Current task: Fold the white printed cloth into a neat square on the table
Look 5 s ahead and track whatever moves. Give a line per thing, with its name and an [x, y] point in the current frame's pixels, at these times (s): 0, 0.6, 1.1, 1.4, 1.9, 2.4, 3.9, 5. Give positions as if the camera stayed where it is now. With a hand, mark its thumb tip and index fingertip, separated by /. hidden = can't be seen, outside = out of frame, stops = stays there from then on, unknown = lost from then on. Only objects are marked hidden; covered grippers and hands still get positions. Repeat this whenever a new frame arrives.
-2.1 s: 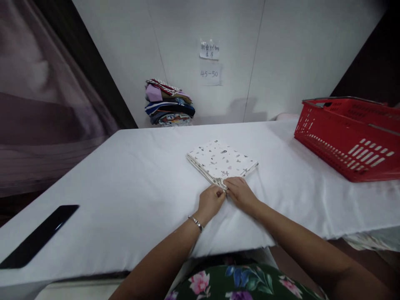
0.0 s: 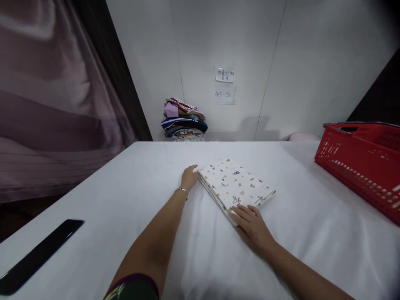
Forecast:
white printed cloth: [235, 186] [235, 186] [232, 188] [236, 189] [243, 188] [243, 184] stops
left hand: [198, 171]/[200, 166] [209, 177]/[210, 172] [205, 189]/[203, 183] [223, 209]/[224, 206] [212, 195]/[215, 195] [205, 181]/[211, 174] [211, 178]/[216, 179] [214, 175]/[216, 173]
right hand: [238, 224]/[229, 215] [238, 226]/[229, 214] [262, 187]/[263, 181] [265, 184]/[266, 176] [259, 201]/[255, 195] [256, 216]/[248, 206] [252, 212]/[244, 199] [256, 206]/[243, 188]

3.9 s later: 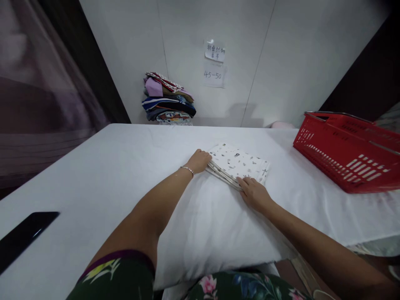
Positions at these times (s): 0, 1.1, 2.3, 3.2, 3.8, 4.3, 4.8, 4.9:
white printed cloth: [237, 164] [236, 166] [235, 165] [234, 164] [234, 170] [234, 170] [232, 175] [230, 179]
left hand: [204, 162]/[209, 163] [207, 159]/[209, 157] [199, 165]/[206, 164] [224, 170]/[223, 164] [214, 163]/[211, 155] [214, 162]/[210, 156] [207, 155]/[204, 152] [207, 154]/[203, 149]
right hand: [243, 190]/[237, 180] [247, 185]/[236, 169] [246, 196]/[236, 188] [231, 188]/[230, 173] [239, 168]/[242, 159] [246, 163]/[247, 159] [253, 168]/[253, 171] [255, 178]/[253, 180]

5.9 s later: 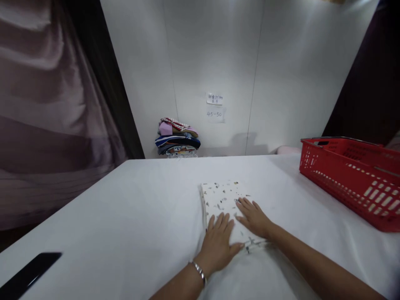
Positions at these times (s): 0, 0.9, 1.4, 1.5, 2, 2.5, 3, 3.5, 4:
left hand: [241, 247]/[235, 223] [212, 229]/[209, 217] [212, 231]/[209, 236] [212, 231]/[209, 240] [216, 235]/[214, 250] [219, 236]/[215, 249] [206, 219]/[207, 226] [208, 205]/[205, 204] [206, 199]/[205, 200]
right hand: [238, 217]/[236, 203] [253, 213]/[255, 203] [223, 208]/[222, 197] [216, 206]/[215, 195] [210, 204]/[207, 197] [204, 208]/[210, 204] [213, 210]/[209, 207] [215, 210]/[208, 206] [211, 209]/[207, 206]

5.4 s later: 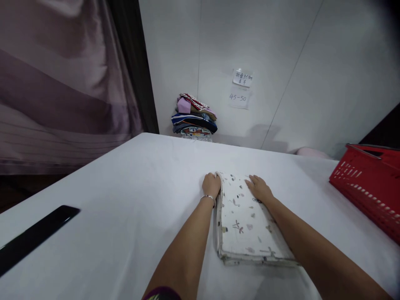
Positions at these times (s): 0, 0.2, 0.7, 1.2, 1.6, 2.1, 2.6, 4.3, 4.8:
white printed cloth: [249, 214] [249, 216] [248, 213] [248, 213] [250, 214] [250, 214] [250, 214] [267, 214] [260, 213]
left hand: [217, 175]/[216, 178] [217, 175]/[217, 179] [218, 184]/[218, 183] [216, 182]/[214, 180] [220, 186]/[215, 180] [228, 187]/[226, 180] [229, 187]/[226, 179] [238, 197]/[235, 188] [233, 193]/[227, 192]
right hand: [247, 181]/[250, 177] [248, 181]/[250, 177] [218, 207]/[216, 191] [215, 234]/[214, 208] [209, 272]/[204, 236] [206, 291]/[202, 249] [240, 275]/[237, 237] [279, 274]/[276, 241] [311, 225]/[315, 213]

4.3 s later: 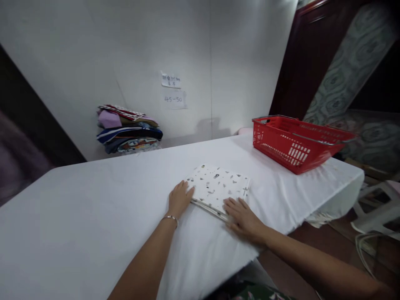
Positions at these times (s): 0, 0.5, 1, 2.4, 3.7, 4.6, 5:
left hand: [192, 188]/[189, 182] [188, 187]/[183, 189] [186, 198]/[177, 198] [193, 205]/[195, 203] stops
right hand: [229, 223]/[224, 204] [244, 181]/[246, 172] [228, 167]/[227, 159] [216, 200]/[211, 199] [216, 201]/[210, 198] [220, 200]/[213, 203] [216, 202]/[212, 203]

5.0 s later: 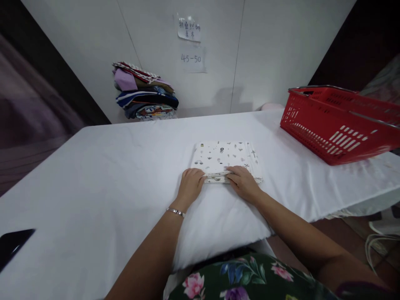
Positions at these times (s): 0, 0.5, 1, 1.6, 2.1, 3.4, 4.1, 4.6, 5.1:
left hand: [205, 177]/[206, 178] [205, 177]/[206, 177] [206, 179]/[210, 177] [205, 179]/[209, 176] [205, 179]/[209, 176] [210, 191]/[215, 182] [204, 156]/[194, 155] [203, 149]/[199, 150] [205, 142]/[204, 143]
right hand: [229, 179]/[225, 179] [230, 177]/[226, 180] [230, 181]/[224, 179] [256, 180]/[250, 174] [260, 174]/[259, 174] [266, 180]/[256, 174] [251, 159]/[255, 150] [241, 144]/[245, 136] [245, 141]/[246, 139]

